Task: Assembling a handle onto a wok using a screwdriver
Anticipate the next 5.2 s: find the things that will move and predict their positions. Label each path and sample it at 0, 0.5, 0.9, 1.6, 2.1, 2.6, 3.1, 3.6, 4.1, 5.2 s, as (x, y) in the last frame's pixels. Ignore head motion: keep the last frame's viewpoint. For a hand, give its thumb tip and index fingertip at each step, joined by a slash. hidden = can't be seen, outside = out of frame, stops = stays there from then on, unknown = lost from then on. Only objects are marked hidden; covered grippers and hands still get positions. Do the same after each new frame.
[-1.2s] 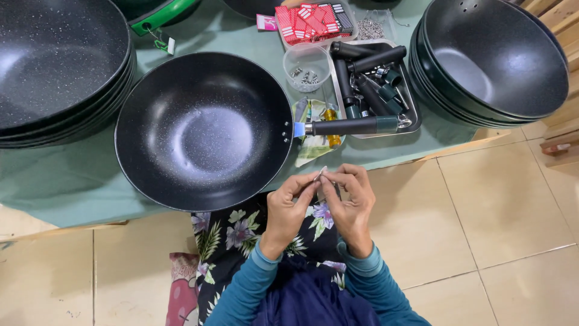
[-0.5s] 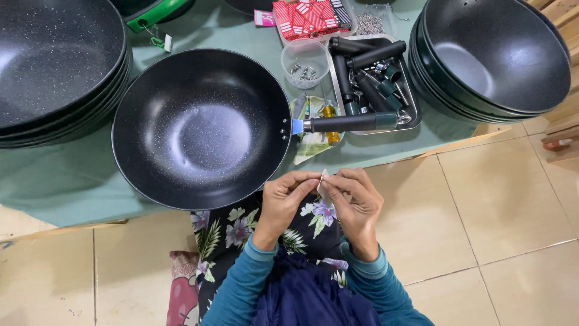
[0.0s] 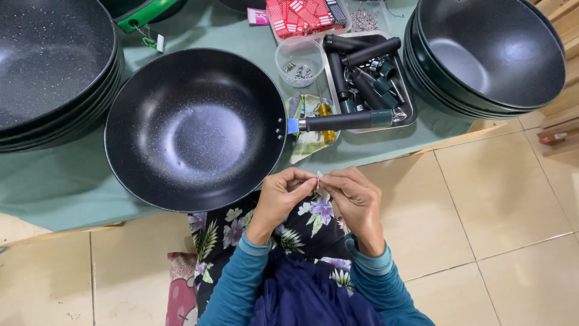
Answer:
red and white hang tag with small chain: (318, 182) (326, 172) (352, 175) (375, 153) (383, 141) (388, 136) (387, 135) (385, 139) (384, 142) hidden
left hand: (317, 182)/(319, 176) (322, 171)/(324, 169) (349, 160)/(347, 159) (373, 141)/(370, 140) (379, 143)/(375, 142) (384, 140)/(381, 140) (381, 139)/(379, 139) (380, 139)/(377, 137) (380, 139)/(378, 138) (394, 130)/(392, 125)
right hand: (317, 181)/(319, 181) (330, 173)/(326, 165) (357, 157)/(355, 156) (389, 153)/(389, 147) (396, 119)/(405, 107) (405, 113)/(409, 92) (395, 127)/(410, 92) (391, 122)/(413, 100) (390, 121)/(413, 102) (395, 129)/(399, 122)

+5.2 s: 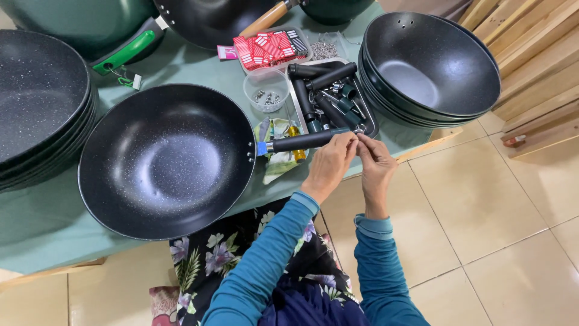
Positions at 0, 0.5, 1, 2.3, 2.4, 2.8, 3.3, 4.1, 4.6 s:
right hand: (357, 142)/(358, 135) (357, 140)/(357, 136) (355, 141)/(354, 138) (361, 143)/(360, 135) (360, 142)/(362, 134) (356, 141)/(368, 125) (352, 137)/(377, 118) (351, 138)/(353, 135) (352, 139)/(353, 134)

